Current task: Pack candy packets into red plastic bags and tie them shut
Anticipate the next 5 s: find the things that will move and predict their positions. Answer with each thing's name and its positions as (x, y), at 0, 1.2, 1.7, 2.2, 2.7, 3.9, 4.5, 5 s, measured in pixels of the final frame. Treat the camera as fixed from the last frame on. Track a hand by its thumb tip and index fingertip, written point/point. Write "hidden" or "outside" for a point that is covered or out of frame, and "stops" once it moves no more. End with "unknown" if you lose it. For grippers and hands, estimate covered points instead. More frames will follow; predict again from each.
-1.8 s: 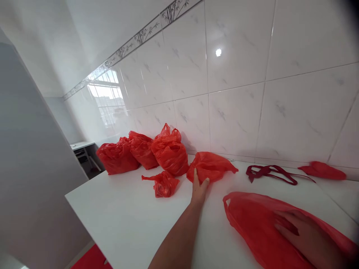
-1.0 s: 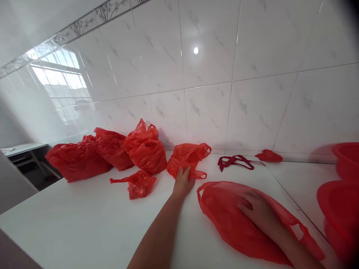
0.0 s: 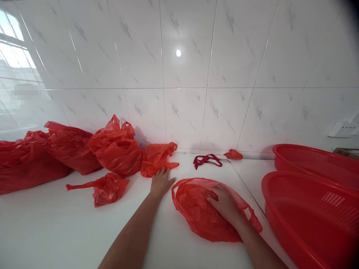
thin crumpled red plastic bag: (157, 159) (173, 161) (167, 158) (168, 159) (164, 159) (161, 159) stops
small filled red plastic bag: (108, 189) (108, 189) (108, 189) (108, 189) (108, 189) (108, 189) (108, 191) (81, 204)
left hand: (175, 178)/(170, 169) (171, 177)/(169, 168) (169, 177)/(166, 166) (169, 175)/(165, 168) (168, 175)/(163, 165) (176, 188)/(178, 181) (145, 186)/(144, 179) (130, 187)/(120, 180)
right hand: (210, 197)/(206, 191) (210, 196)/(205, 189) (210, 196)/(206, 189) (210, 196)/(206, 190) (209, 196)/(205, 190) (211, 197)/(206, 189) (205, 204)/(200, 192) (207, 202)/(203, 191)

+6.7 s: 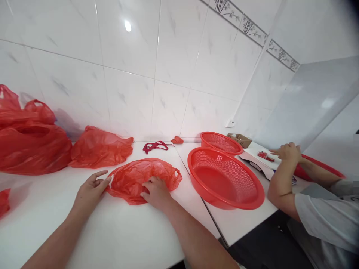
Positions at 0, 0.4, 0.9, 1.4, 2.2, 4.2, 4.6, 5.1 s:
wide open red plastic bag: (143, 179) (145, 180) (150, 180) (150, 181) (149, 183) (158, 185) (145, 184) (141, 191)
left hand: (113, 177)/(109, 173) (114, 178)/(111, 173) (114, 178)/(112, 175) (111, 179)/(110, 175) (111, 178)/(111, 175) (132, 140)/(138, 134) (146, 178)/(153, 183) (146, 189)/(152, 177)
right hand: (142, 194)/(141, 187) (143, 193)/(142, 186) (144, 193)/(142, 186) (145, 193)/(142, 187) (145, 194)/(140, 187) (145, 191)/(142, 184) (154, 179)/(155, 184) (144, 203)/(144, 208)

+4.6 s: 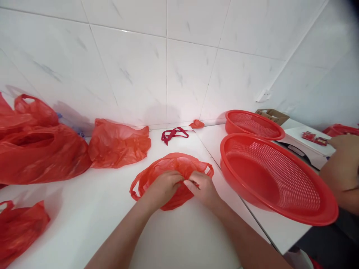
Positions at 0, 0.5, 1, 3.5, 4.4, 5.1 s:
wide open red plastic bag: (171, 178) (167, 184) (178, 186) (180, 192) (182, 183) (178, 179)
left hand: (178, 182)/(186, 187) (176, 190)/(180, 175) (173, 196)/(184, 186) (156, 184)/(148, 166) (156, 183)/(150, 168) (172, 201)/(174, 186)
right hand: (187, 182)/(189, 187) (182, 214)/(183, 219) (193, 174)/(195, 160) (176, 195)/(173, 181) (180, 161)/(182, 157) (179, 162)/(181, 161)

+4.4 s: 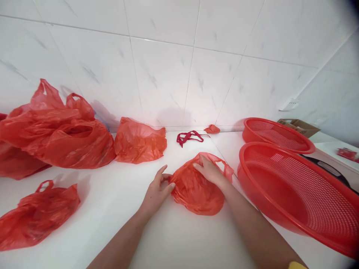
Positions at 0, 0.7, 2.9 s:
left hand: (173, 182)/(167, 166) (187, 203)/(189, 188) (183, 200)/(182, 185)

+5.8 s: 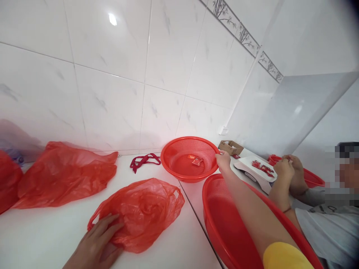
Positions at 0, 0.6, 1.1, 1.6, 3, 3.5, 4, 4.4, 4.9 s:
wide open red plastic bag: (140, 213) (143, 213) (137, 219) (138, 226) (144, 220) (140, 220) stops
smaller red plastic colander: (190, 158) (191, 139) (163, 154) (143, 172) (213, 158) stops
small orange candy packet: (191, 157) (168, 155) (147, 172) (141, 199) (136, 211) stops
red printed candy packet: (196, 162) (174, 161) (156, 180) (133, 224) stops
left hand: (117, 244)/(122, 223) (113, 241)/(119, 231) (112, 232)/(119, 227) (112, 234)/(120, 229) (106, 242)/(119, 235) (105, 244)/(117, 236) (109, 243)/(118, 233) stops
right hand: (210, 151)/(212, 149) (224, 135)/(228, 127) (196, 146)/(198, 130) (184, 183)/(174, 172) (227, 154)/(230, 158) (216, 190)/(208, 178) (217, 248)/(205, 215) (221, 239)/(203, 220) (216, 241)/(205, 213)

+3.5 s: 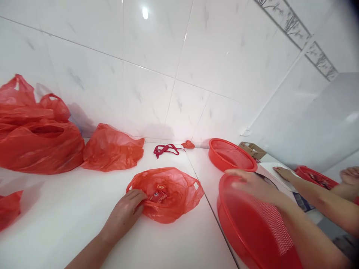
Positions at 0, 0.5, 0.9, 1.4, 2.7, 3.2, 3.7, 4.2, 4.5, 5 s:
small orange candy packet: (160, 187) (160, 187) (160, 187) (160, 187) (160, 187) (163, 184) (165, 181) (166, 180) hidden hidden
red printed candy packet: (159, 197) (159, 197) (159, 197) (159, 197) (159, 197) (159, 197) (159, 197) (159, 197) (159, 197) (165, 187)
right hand: (236, 183)/(228, 172) (231, 231)/(222, 203) (235, 225)/(219, 206) (230, 225)/(221, 201) (173, 210)/(162, 201) (161, 188)/(162, 192) (167, 182)/(168, 184) (170, 179)/(169, 183) (169, 183)/(163, 180) (166, 188)/(159, 185)

